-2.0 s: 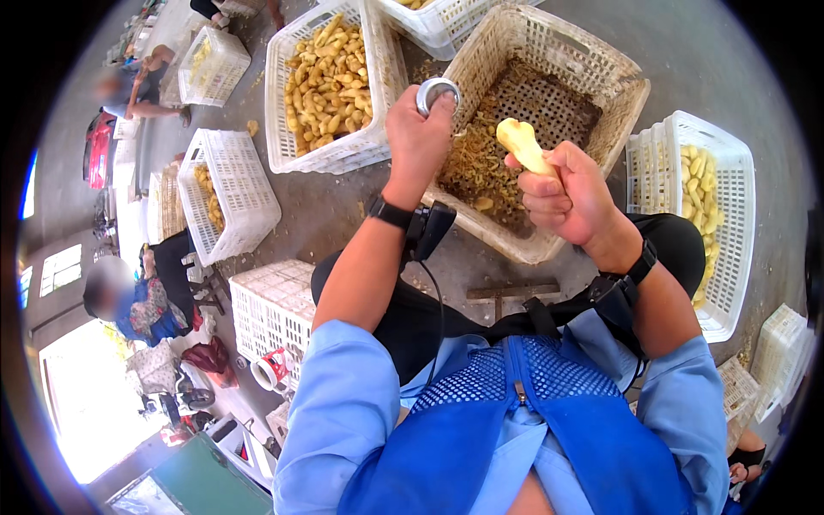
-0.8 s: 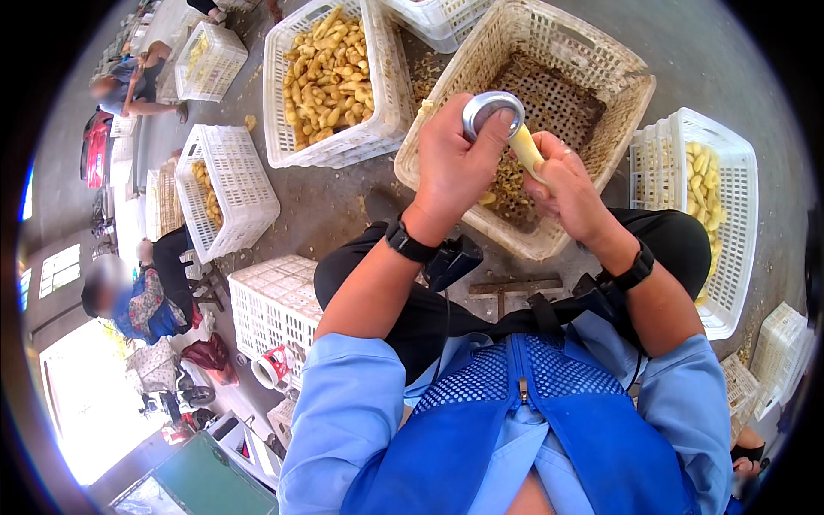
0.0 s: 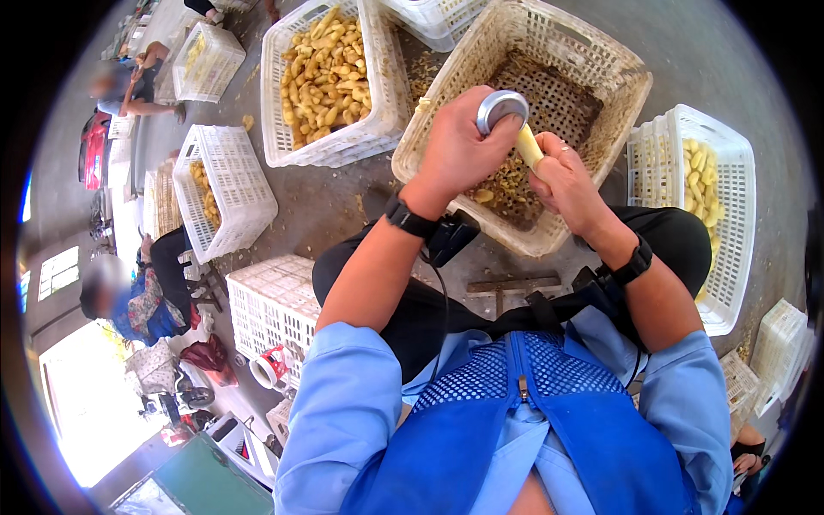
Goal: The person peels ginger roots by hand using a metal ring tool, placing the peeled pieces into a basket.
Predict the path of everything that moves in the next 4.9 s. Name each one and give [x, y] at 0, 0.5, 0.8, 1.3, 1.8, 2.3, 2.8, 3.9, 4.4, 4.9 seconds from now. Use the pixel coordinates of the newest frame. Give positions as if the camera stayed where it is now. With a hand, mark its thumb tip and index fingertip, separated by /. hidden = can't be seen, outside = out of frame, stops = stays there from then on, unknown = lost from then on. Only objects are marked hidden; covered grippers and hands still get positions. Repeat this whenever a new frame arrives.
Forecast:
metal ring peeler: [502, 112] [517, 119] [506, 110] [482, 118] [494, 131] [483, 113] [453, 100] [485, 101] [486, 101] [507, 124]
long ginger root: [529, 147] [536, 149] [528, 144] [525, 150] [524, 158] [515, 153] [519, 148] [523, 165] [528, 147] [540, 151]
left hand: [516, 120]/[513, 113] [529, 122]/[517, 120] [514, 111]/[504, 112] [500, 121]/[493, 121] [506, 135]/[501, 127] [492, 114]/[487, 113] [472, 101]/[475, 101] [501, 100]/[496, 103] [502, 100]/[498, 103] [519, 127]/[515, 120]
right hand: [536, 162]/[523, 159] [538, 162]/[527, 160] [533, 163]/[522, 161] [529, 170]/[527, 143] [530, 175]/[529, 148] [524, 173]/[523, 161] [530, 166]/[517, 164] [532, 160]/[505, 171] [540, 154]/[517, 147] [549, 146]/[531, 144]

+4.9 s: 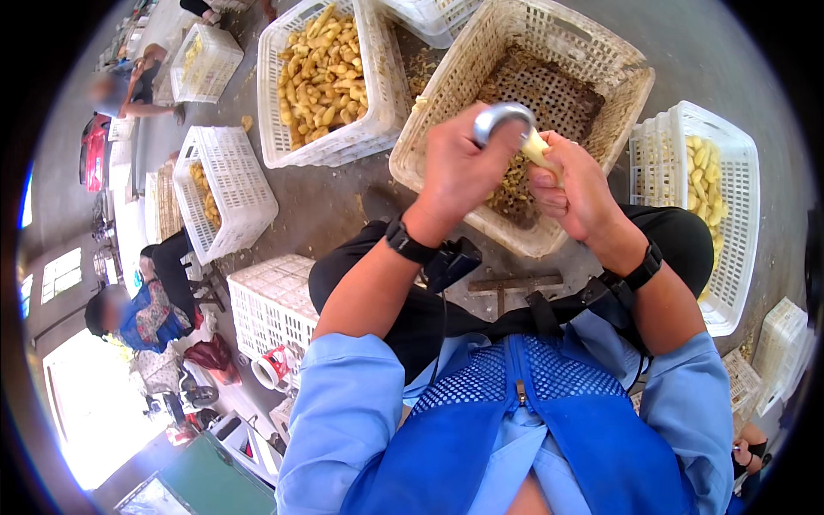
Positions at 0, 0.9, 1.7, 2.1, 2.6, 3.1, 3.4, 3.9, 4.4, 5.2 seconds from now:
metal ring peeler: [503, 125] [434, 91] [484, 98] [485, 114] [474, 98] [496, 110] [483, 115] [474, 115] [482, 124] [478, 147]
long ginger root: [538, 152] [534, 133] [528, 156] [527, 158] [512, 173] [523, 190] [512, 204] [505, 203] [497, 185] [515, 164]
left hand: [516, 128]/[512, 120] [457, 89]/[455, 90] [509, 105]/[503, 108] [492, 113]/[495, 108] [488, 92]/[494, 102] [506, 110]/[509, 108] [503, 109]/[507, 107] [487, 113]/[487, 108] [493, 119]/[487, 124] [493, 145]/[489, 144]
right hand: [547, 147]/[529, 145] [557, 142]/[530, 141] [538, 159]/[512, 146] [537, 156]/[514, 150] [521, 173]/[499, 165] [517, 182]/[494, 173] [511, 184]/[493, 190] [493, 180]/[484, 207] [488, 205]/[486, 208] [503, 176]/[517, 169]

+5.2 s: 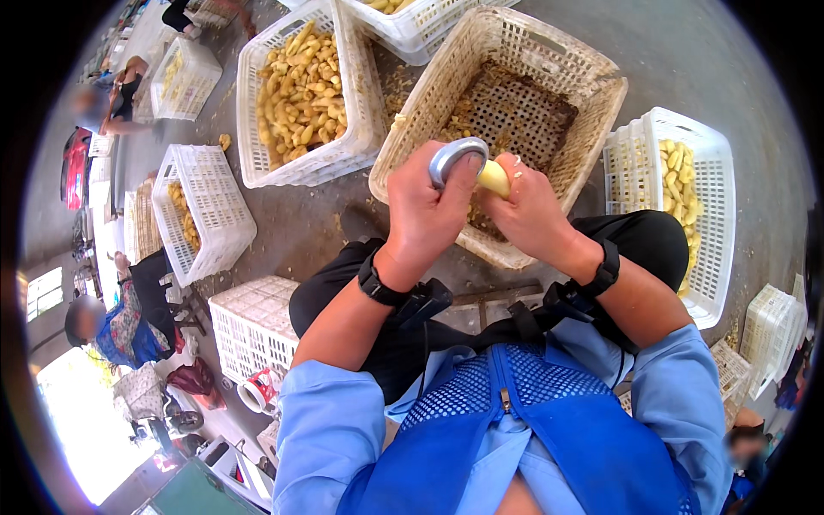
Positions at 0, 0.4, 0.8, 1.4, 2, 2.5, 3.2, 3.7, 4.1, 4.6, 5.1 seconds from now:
metal ring peeler: [460, 162] [446, 138] [455, 157] [454, 132] [447, 140] [452, 145] [437, 138] [468, 143] [440, 134] [429, 139] [430, 138]
long ginger root: [494, 178] [488, 170] [496, 169] [483, 174] [500, 219] [487, 174] [494, 169] [497, 169] [483, 183] [479, 177] [486, 161]
left hand: [474, 160]/[470, 160] [467, 136]/[465, 135] [472, 153]/[472, 150] [470, 138]/[463, 136] [458, 146]/[448, 142] [466, 146]/[467, 141] [458, 139]/[463, 135] [473, 140]/[474, 139] [453, 131]/[456, 137] [444, 139]/[444, 143] [445, 136]/[446, 142]
right hand: [484, 190]/[496, 182] [481, 181]/[493, 172] [486, 177]/[501, 162] [473, 189]/[480, 176] [515, 215]/[515, 198] [471, 188]/[488, 182] [471, 186]/[488, 193] [477, 188]/[497, 196] [485, 170]/[468, 178] [473, 195]/[478, 170] [489, 173]/[486, 160]

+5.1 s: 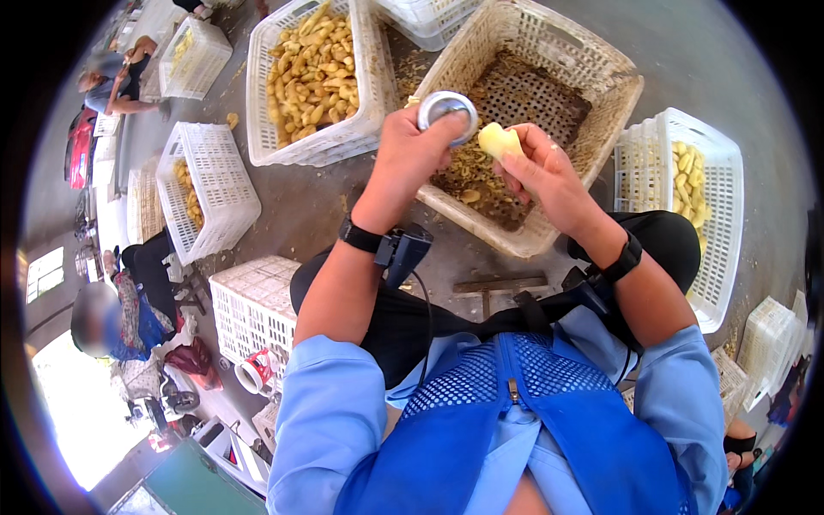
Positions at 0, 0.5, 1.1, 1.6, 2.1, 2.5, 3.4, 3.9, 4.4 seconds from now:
metal ring peeler: [447, 118] [442, 114] [469, 129] [467, 122] [463, 120] [461, 118] [453, 121] [461, 128] [474, 126]
long ginger root: [502, 145] [568, 141] [557, 142] [554, 136] [544, 142] [542, 145] [541, 142] [544, 143] [551, 149]
left hand: [462, 117]/[463, 124] [457, 109]/[458, 116] [483, 128]/[484, 134] [480, 119]/[486, 115] [479, 115]/[483, 109] [471, 112]/[482, 113] [468, 118]/[476, 111] [476, 128]/[477, 118] [493, 128]/[485, 128]
right hand: [506, 157]/[502, 144] [581, 119]/[560, 117] [574, 136]/[563, 129] [567, 143]/[561, 128] [546, 149]/[553, 132] [544, 151]/[553, 134] [547, 148]/[556, 134] [547, 150]/[558, 131] [541, 159]/[558, 140]

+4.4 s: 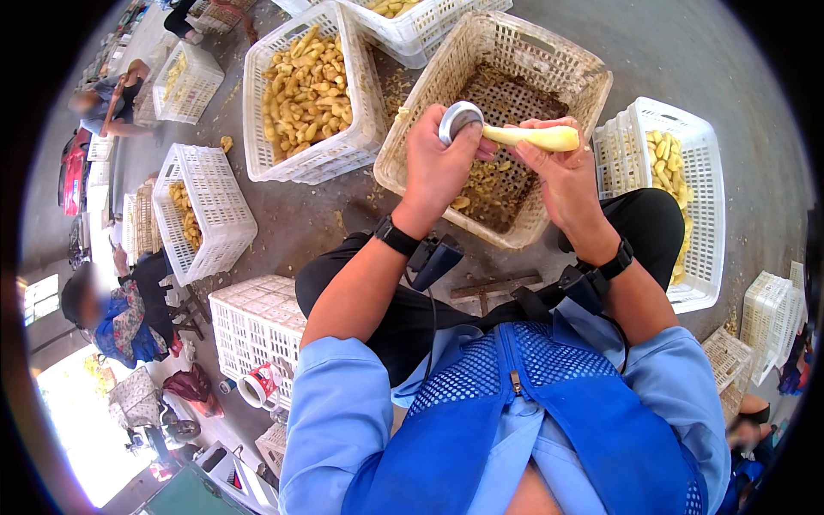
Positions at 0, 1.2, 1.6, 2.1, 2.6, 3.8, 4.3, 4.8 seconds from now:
metal ring peeler: [461, 124] [463, 129] [457, 127] [472, 125] [477, 127] [305, 139] [314, 139] [324, 131]
long ginger root: [530, 136] [530, 135] [532, 134] [598, 125] [700, 184] hidden hidden hidden
left hand: [478, 124]/[470, 124] [482, 125]/[474, 124] [476, 125]/[470, 124] [487, 126]/[477, 129] [489, 129]/[480, 132] [311, 140]/[310, 139] [316, 142]/[312, 140] [327, 136]/[320, 140]
right hand: [523, 146]/[536, 128] [537, 124]/[527, 123] [527, 125]/[524, 124] [583, 123]/[581, 116] [719, 174]/[730, 174] [554, 104]/[549, 97] [531, 126]/[525, 113] [524, 142]/[515, 128]

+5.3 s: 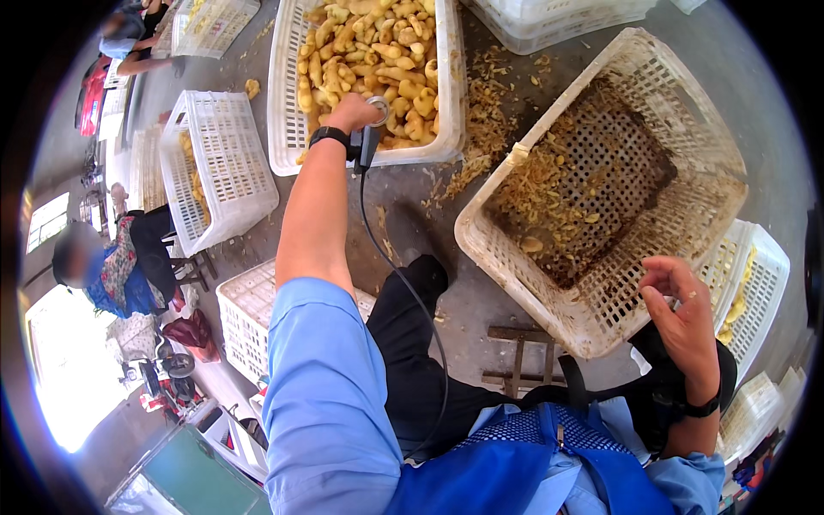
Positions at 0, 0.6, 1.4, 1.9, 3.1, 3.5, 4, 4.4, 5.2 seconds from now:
metal ring peeler: [376, 111] [371, 104] [603, 226] [614, 280] [621, 240] [634, 257] [598, 215] [644, 244] [615, 230]
short ginger root: hidden hidden [649, 226] [642, 291] [640, 295] [647, 285] [649, 297] [628, 318] [652, 308]
left hand: [384, 115]/[370, 117] [380, 103]/[373, 105] [617, 242]/[630, 207] [632, 296]/[632, 275] [633, 254]/[624, 243] [639, 266]/[633, 251] [626, 227]/[615, 210] [661, 259]/[650, 245] [634, 248]/[632, 233]
right hand: [651, 293]/[650, 266] [646, 296]/[645, 269] [637, 283]/[628, 228] [652, 305]/[632, 290] [639, 319]/[648, 288] [648, 305]/[634, 287] [659, 306]/[630, 302] [644, 319]/[606, 320] [663, 308]/[634, 316]

